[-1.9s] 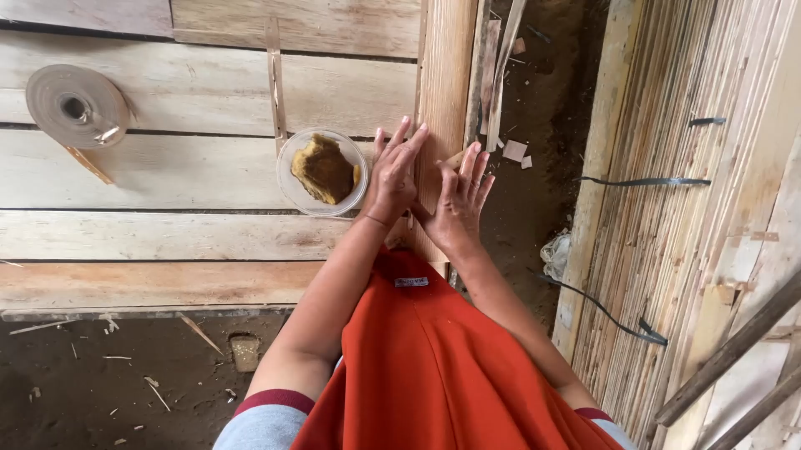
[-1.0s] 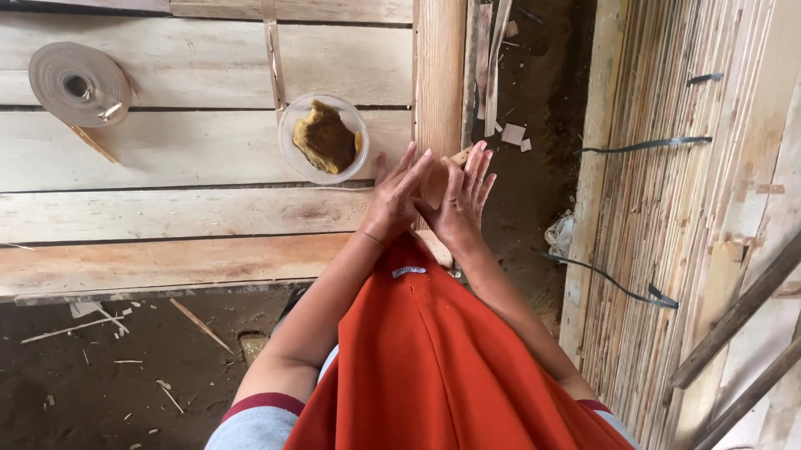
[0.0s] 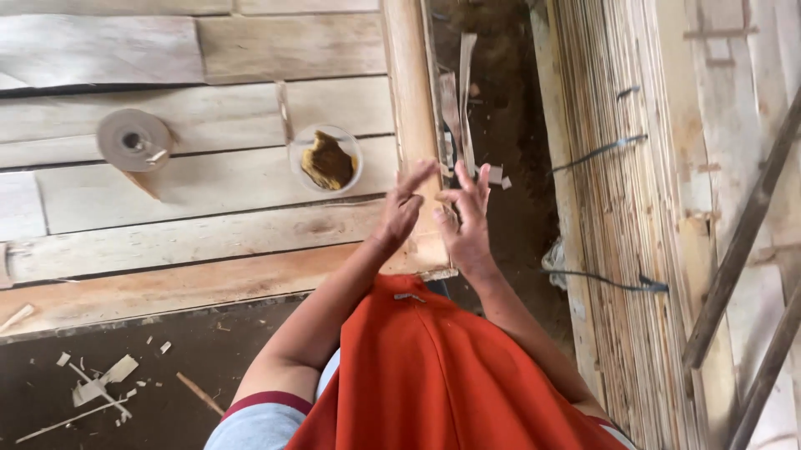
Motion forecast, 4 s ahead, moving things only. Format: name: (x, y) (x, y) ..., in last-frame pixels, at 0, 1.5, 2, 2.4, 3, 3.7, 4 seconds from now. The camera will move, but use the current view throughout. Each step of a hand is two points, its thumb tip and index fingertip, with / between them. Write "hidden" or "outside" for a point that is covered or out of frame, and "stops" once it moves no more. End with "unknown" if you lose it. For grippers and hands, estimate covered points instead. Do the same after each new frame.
brown perforated paper tape strip: (448, 207) (330, 134) (302, 154) (352, 177) (470, 228) (441, 248) (441, 247)
left hand: (416, 206)/(437, 161) (315, 166)/(319, 191) (275, 151)/(288, 184) (343, 194)/(354, 188) (412, 255)/(419, 232) (416, 264)/(418, 228) (424, 260)/(419, 227)
right hand: (432, 210)/(435, 200) (313, 206)/(303, 157) (321, 208)/(305, 161) (374, 131)/(334, 160) (466, 223)/(461, 226) (442, 245)/(438, 252) (444, 245)/(439, 254)

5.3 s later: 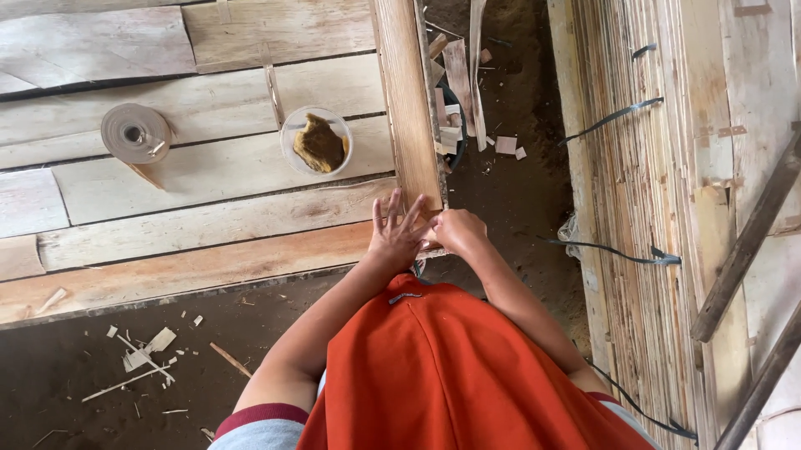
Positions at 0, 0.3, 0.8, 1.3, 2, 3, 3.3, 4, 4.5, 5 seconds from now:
brown perforated paper tape strip: (432, 222) (461, 230) (453, 220) (440, 205) (426, 222) (414, 230) (416, 230) (430, 221) (439, 219) (441, 230)
left hand: (424, 246)/(437, 222) (424, 244)/(436, 221) (418, 222)/(432, 205) (437, 190)/(437, 192) (431, 196)/(434, 192) (418, 220)/(431, 208) (427, 214)/(432, 205) (422, 218)/(431, 205) (418, 213)/(436, 201) (478, 178)/(479, 147)
right hand: (435, 231)/(433, 234) (467, 217)/(468, 219) (443, 203)/(441, 207) (435, 218)/(435, 219) (421, 228)/(416, 238) (410, 231)/(403, 238) (405, 230)/(396, 239) (417, 225)/(416, 230) (418, 226)/(456, 214) (430, 240)/(452, 225)

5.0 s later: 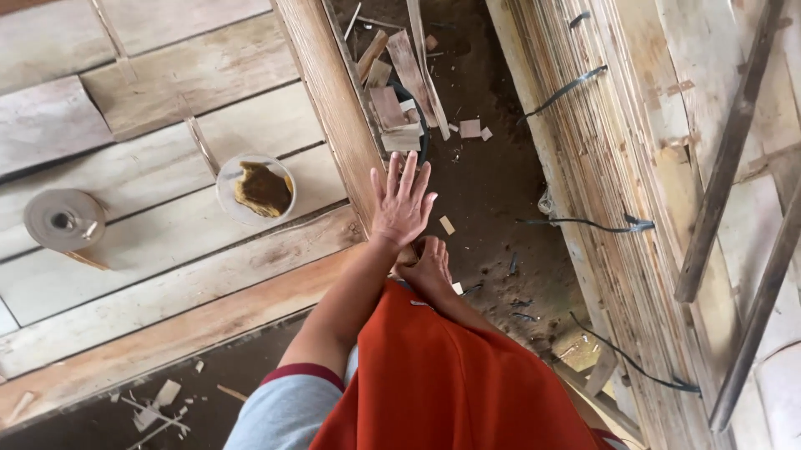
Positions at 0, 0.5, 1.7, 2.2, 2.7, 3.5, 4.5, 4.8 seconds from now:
brown perforated paper tape strip: (408, 255) (410, 244) (428, 251) (441, 242) (414, 224) (248, 187) (253, 200) (216, 233)
left hand: (435, 195)/(428, 164) (433, 193)/(431, 164) (423, 202)/(409, 171) (428, 195)/(418, 163) (403, 223)/(412, 200) (229, 220)/(231, 204) (187, 221)/(187, 204) (208, 230)/(214, 215)
right hand: (399, 267)/(418, 246) (401, 252)/(417, 243) (422, 252)/(432, 240) (437, 245)/(445, 236) (417, 228)/(415, 220) (327, 152)/(330, 118) (291, 224)/(278, 200) (246, 180)/(224, 176)

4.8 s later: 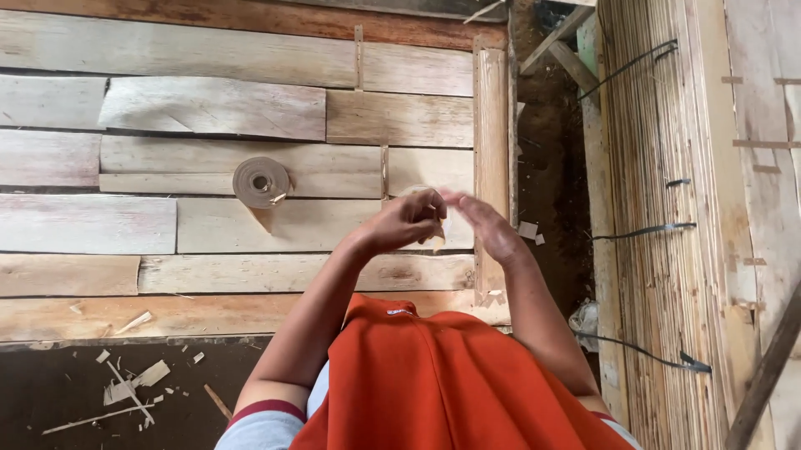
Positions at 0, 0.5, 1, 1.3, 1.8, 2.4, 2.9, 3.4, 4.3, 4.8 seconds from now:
brown perforated paper tape strip: (438, 233) (432, 216) (433, 218) (470, 184) (354, 190) (316, 140) (327, 121) (324, 118) (324, 108) (321, 106)
left hand: (434, 228)/(444, 219) (417, 234)/(432, 198) (422, 247)/(421, 210) (446, 258)/(437, 217) (351, 171)/(356, 174) (311, 91)/(312, 96) (325, 73)/(321, 72) (327, 72)/(321, 70) (327, 70)/(327, 62) (317, 54)/(317, 47)
right hand: (463, 203)/(441, 194) (434, 217)/(434, 222) (447, 221)/(446, 227) (474, 184)/(472, 194) (363, 207)/(364, 208) (311, 157)/(317, 158) (323, 135)/(320, 145) stops

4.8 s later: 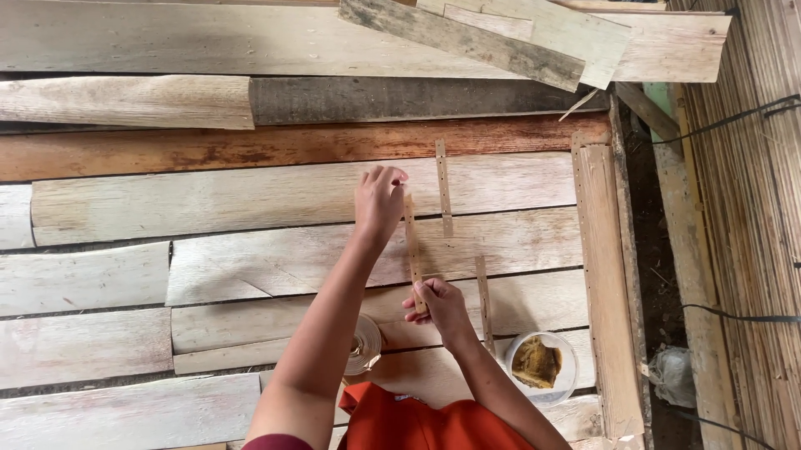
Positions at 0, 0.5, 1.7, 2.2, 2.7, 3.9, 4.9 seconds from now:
brown perforated paper tape strip: (413, 250) (416, 262) (415, 271) (414, 259) (415, 256) (413, 255) (411, 249)
left hand: (402, 188)/(402, 181) (416, 232)/(416, 208) (422, 252)/(414, 210) (413, 256)/(403, 200) (418, 256)/(401, 198) (417, 243)/(418, 210) (404, 233)/(403, 197)
right hand: (417, 282)/(415, 294) (416, 282)/(412, 290) (414, 297)/(420, 319) (410, 227)/(444, 195) (408, 199)/(449, 158) (408, 255)/(436, 203) (415, 282)/(434, 239)

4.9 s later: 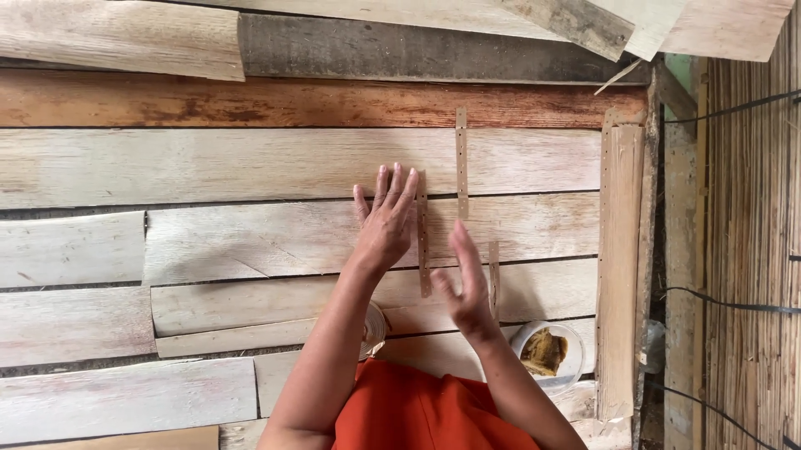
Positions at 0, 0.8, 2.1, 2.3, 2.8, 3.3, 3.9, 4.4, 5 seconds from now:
left hand: (415, 214)/(416, 174) (407, 216)/(402, 168) (424, 213)/(392, 162) (426, 214)/(394, 164) (425, 214)/(394, 164) (424, 216)/(408, 166) (414, 213)/(415, 169) (410, 219)/(426, 174) (424, 210)/(423, 172)
right hand: (431, 274)/(452, 226) (427, 188)/(457, 150) (392, 121)/(402, 76) (390, 124)/(398, 82) (394, 119)/(402, 77) (427, 106)/(452, 66) (421, 193)/(456, 130) (423, 210)/(456, 146) (420, 231)/(450, 172)

